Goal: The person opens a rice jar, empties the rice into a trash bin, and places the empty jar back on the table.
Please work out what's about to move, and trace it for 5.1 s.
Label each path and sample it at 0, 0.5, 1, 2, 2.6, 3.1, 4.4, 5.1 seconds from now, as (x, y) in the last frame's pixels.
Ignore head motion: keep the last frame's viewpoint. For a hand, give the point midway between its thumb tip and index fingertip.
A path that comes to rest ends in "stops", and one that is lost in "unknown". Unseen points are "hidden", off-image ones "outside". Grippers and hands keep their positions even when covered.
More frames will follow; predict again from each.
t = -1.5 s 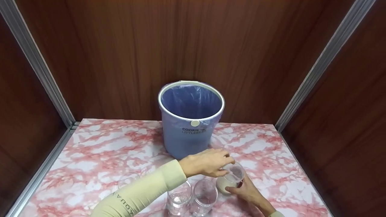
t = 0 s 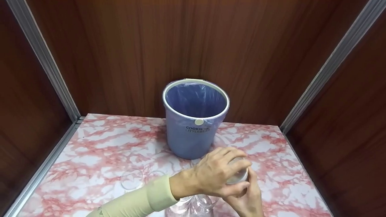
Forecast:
clear plastic rice jar: (234, 181) (228, 189) (219, 200) (227, 113) (230, 103) (228, 102) (225, 100) (225, 98)
clear round jar lid: (236, 171) (240, 205) (220, 182) (164, 163) stops
left hand: (252, 174) (250, 213) (233, 185) (156, 145) (128, 152) (123, 161) stops

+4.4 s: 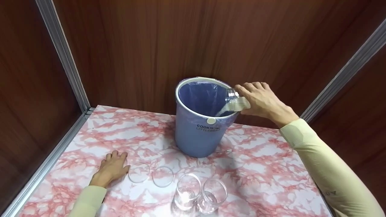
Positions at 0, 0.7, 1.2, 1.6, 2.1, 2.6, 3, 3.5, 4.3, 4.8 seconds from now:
clear plastic rice jar: (239, 101) (239, 99) (239, 99) (238, 99) (235, 99) (228, 101) (225, 102) (225, 99) (244, 94) hidden
right hand: (240, 100) (240, 98) (240, 97) (239, 97) (237, 95) (231, 97) (230, 98) (230, 93) (247, 93) unknown

